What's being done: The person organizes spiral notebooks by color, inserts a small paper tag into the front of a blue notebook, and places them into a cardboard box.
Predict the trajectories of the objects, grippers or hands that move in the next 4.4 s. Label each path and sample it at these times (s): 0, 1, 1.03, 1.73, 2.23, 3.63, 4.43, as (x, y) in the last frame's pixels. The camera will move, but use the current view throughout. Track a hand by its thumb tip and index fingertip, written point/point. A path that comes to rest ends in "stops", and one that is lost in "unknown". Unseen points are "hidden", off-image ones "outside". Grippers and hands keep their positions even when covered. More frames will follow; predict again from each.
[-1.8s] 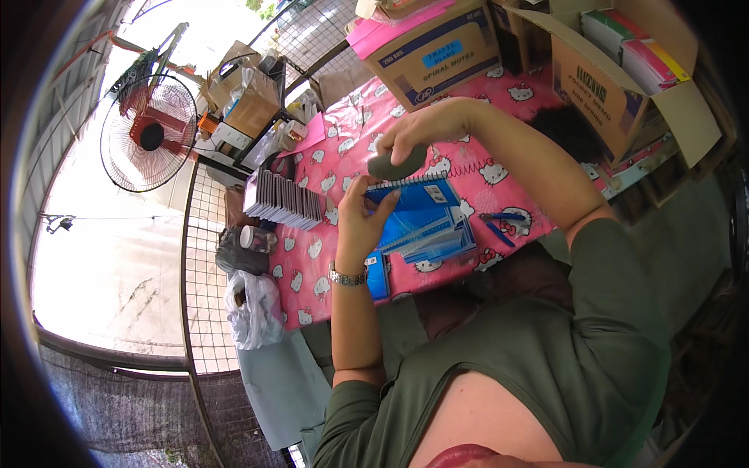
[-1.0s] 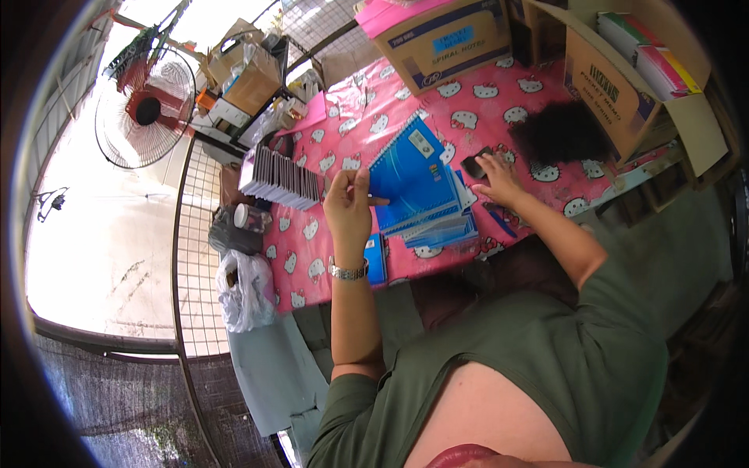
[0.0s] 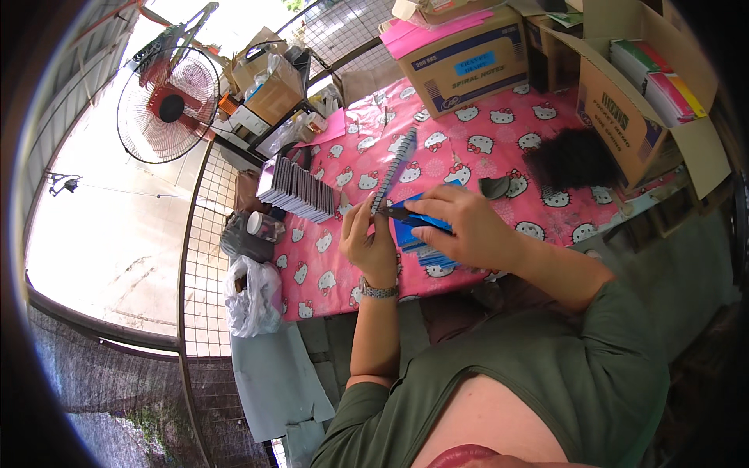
blue-handled pliers: (415, 218) (515, 241) stops
small blue notebook: (394, 170) (385, 268) stops
small blue notebook: (412, 222) (412, 222) (412, 222) (412, 222) (412, 222) (444, 201) (435, 190)
left hand: (380, 208)/(372, 194) (380, 274)/(371, 260) (381, 274)/(371, 261) (379, 305)/(396, 255) (378, 310)/(394, 262) (425, 230)/(430, 216) (444, 197)/(444, 180)
right hand: (422, 232)/(410, 206) (533, 183)/(535, 171) (534, 183)/(537, 172) (551, 181)/(553, 157) (550, 179)/(552, 157) (481, 194)/(467, 184) (469, 193)/(457, 177)

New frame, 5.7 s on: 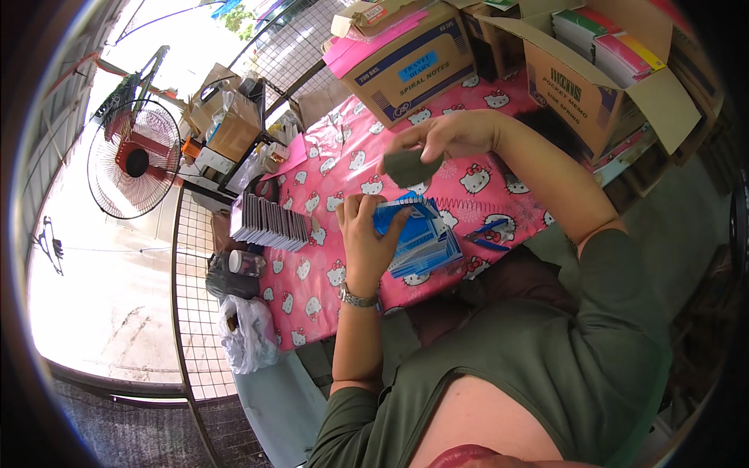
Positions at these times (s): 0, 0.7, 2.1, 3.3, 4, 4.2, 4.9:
dark green rubber pad: (411, 167) (395, 184) (469, 184) stops
blue-handled pliers: (486, 235) (486, 235) (486, 233) (475, 221) (483, 236) stops
small blue notebook: (386, 209) (392, 211) (395, 181) (347, 281) (360, 295) hidden hidden
small blue notebook: hidden hidden (395, 227) (395, 227) (395, 227) (395, 227) (374, 210)
black spiral coil: (451, 205) (422, 198) (391, 179) (334, 284) hidden hidden hidden
left hand: (405, 212)/(384, 201) (390, 213)/(371, 197) (375, 211)/(368, 209) (335, 298)/(332, 297) (346, 307)/(339, 305) (372, 253)/(363, 242) (387, 204)/(383, 194)
right hand: (425, 178)/(390, 180) (405, 186)/(387, 181) (483, 244)/(483, 219) (478, 230)/(475, 211) (503, 160)/(503, 157) (502, 161)/(505, 154) (421, 183)/(411, 173)

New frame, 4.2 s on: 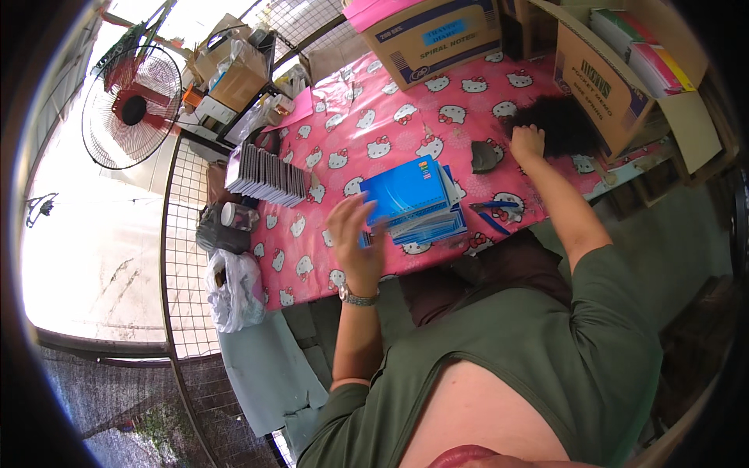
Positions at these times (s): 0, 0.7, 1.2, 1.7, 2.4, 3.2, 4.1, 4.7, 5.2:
dark green rubber pad: (485, 157) (485, 157) (485, 157) (485, 157) (434, 130) (419, 128) (465, 163) (468, 164) (472, 164)
blue-handled pliers: (491, 213) (491, 213) (491, 213) (491, 213) (491, 213) (491, 213) (491, 213) (414, 186) (390, 201)
small blue notebook: (405, 191) (384, 172) (387, 172) (391, 180) (403, 178) (411, 174) (403, 158) (404, 157) (363, 147)
black spiral coil: hidden (454, 149) (460, 162) (457, 164) (464, 168) (432, 157) (393, 143) (393, 145) (370, 146)
left hand: (375, 218)/(367, 206) (398, 167)/(395, 156) (412, 168)/(408, 152) (413, 174)/(409, 160) (419, 175)/(400, 162) (399, 170)/(381, 156) (369, 170)/(364, 170) (371, 174)/(369, 168) (340, 185)/(333, 171)
right hand: (515, 140)/(518, 134) (437, 149)/(428, 137) (445, 173)/(433, 146) (433, 136)/(422, 116) (442, 145)/(408, 144) (425, 137)/(400, 138) (470, 186)/(473, 156) (425, 206)/(419, 165) (405, 213)/(391, 182)

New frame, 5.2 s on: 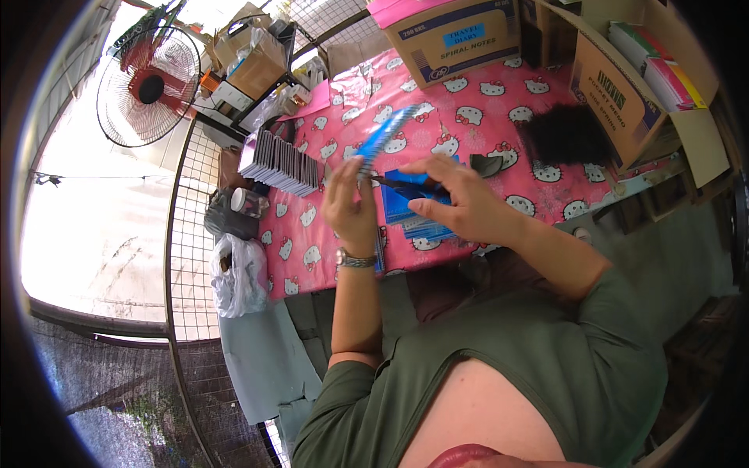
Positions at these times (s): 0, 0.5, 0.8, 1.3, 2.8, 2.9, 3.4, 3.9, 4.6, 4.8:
dark green rubber pad: (486, 165) (486, 165) (486, 165) (486, 165) (486, 165) (486, 165) (459, 136) (447, 143) (443, 122) (435, 123)
blue-handled pliers: (412, 188) (494, 210) (505, 213) stops
small blue notebook: (383, 138) (368, 251) (363, 250) hidden hidden hidden hidden hidden hidden hidden
small blue notebook: (403, 199) (403, 199) (403, 199) (403, 199) (410, 174) (424, 163) (421, 174) (425, 168) stops
black spiral coil: hidden hidden hidden hidden (484, 181) (497, 170) (482, 179) (471, 162) (461, 157) (448, 150)
left hand: (357, 174)/(352, 160) (365, 230)/(361, 220) (362, 256)/(350, 239) (411, 204)/(408, 186) (436, 176)/(430, 162) (443, 167)/(440, 159) (430, 176)/(415, 159) (438, 170)/(419, 152) (431, 166)/(406, 151) (410, 166)/(392, 156)
right hand: (422, 205)/(409, 174) (498, 212)/(495, 193) (539, 138)/(542, 131) (539, 116)/(541, 107) (452, 132)/(439, 121) (469, 126)/(471, 118) (454, 120)/(427, 133) (459, 141)/(429, 135) (448, 126)/(414, 135) (434, 134)/(409, 141)

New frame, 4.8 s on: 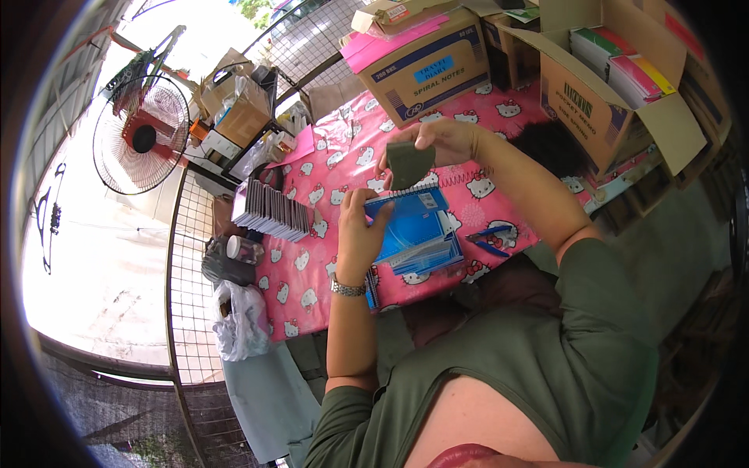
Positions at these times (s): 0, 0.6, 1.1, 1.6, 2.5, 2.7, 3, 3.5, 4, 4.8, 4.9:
dark green rubber pad: (410, 164) (396, 167) (455, 178) (468, 197) (468, 197) (468, 197) (468, 197) (468, 197) hidden hidden hidden
blue-handled pliers: (488, 239) (488, 239) (488, 239) (482, 210) (464, 199) (476, 240) (488, 241) stops
small blue notebook: (405, 206) (406, 206) (404, 195) (390, 190) (311, 256) (343, 276) (356, 274) stops
small blue notebook: hidden hidden (406, 227) (406, 227) (406, 227) (406, 227) (406, 227) (406, 227) (388, 211) stops
black spiral coil: (426, 186) (420, 187) (400, 180) (387, 178) (310, 261) hidden hidden hidden hidden hidden hidden
left hand: (392, 205)/(376, 197) (392, 203)/(380, 200) (379, 194)/(371, 198) (372, 200)/(374, 202) (316, 278)/(314, 278) (342, 301)/(340, 303) (350, 305)/(341, 307) (418, 246)/(416, 232) (405, 209)/(401, 199) (420, 204)/(413, 188) (420, 205)/(413, 190)
right hand: (411, 174)/(390, 182) (406, 153)/(374, 172) (450, 191)/(451, 165) (479, 224)/(483, 198) (464, 216)/(464, 192) (482, 247)/(481, 229) (514, 164)/(518, 154) (513, 132)/(512, 127) (440, 193)/(427, 185) (434, 188)/(424, 174) (432, 193)/(424, 178)

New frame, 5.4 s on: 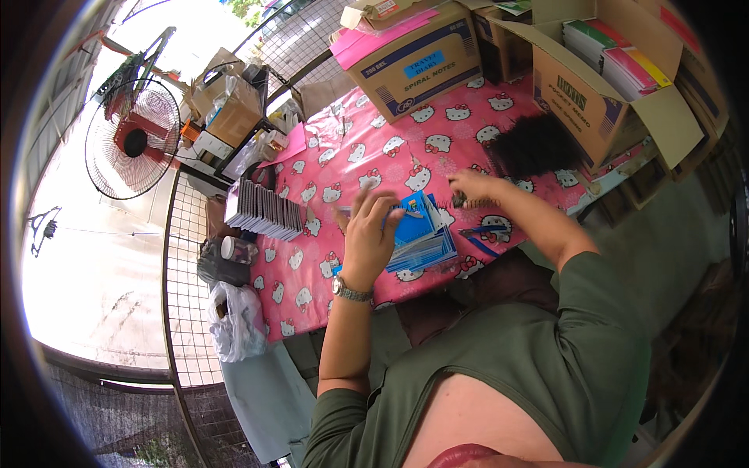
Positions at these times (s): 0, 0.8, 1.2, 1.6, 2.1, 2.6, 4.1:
dark green rubber pad: (460, 198) (401, 176) (384, 186) (367, 194) (421, 168) (459, 185) hidden
blue-handled pliers: (481, 238) (481, 238) (481, 238) (481, 238) (481, 238) (476, 220) (453, 191)
small blue notebook: (386, 212) (389, 216) (389, 216) (390, 214) (383, 203) (383, 193) (323, 280)
black spiral coil: (451, 204) (429, 205) (410, 202) (397, 205) (377, 190) (372, 182) (319, 280)
left hand: (396, 212)/(388, 204) (403, 212)/(378, 199) (396, 213)/(370, 203) (372, 217)/(357, 206) (359, 208)/(351, 206) (352, 206)/(350, 205) (314, 294)/(310, 290)
right hand: (459, 202)/(445, 189) (402, 180)/(389, 181) (398, 189)/(383, 188) (380, 193)/(367, 193) (421, 178)/(428, 168) (473, 228)/(473, 208) (459, 203)/(457, 187)

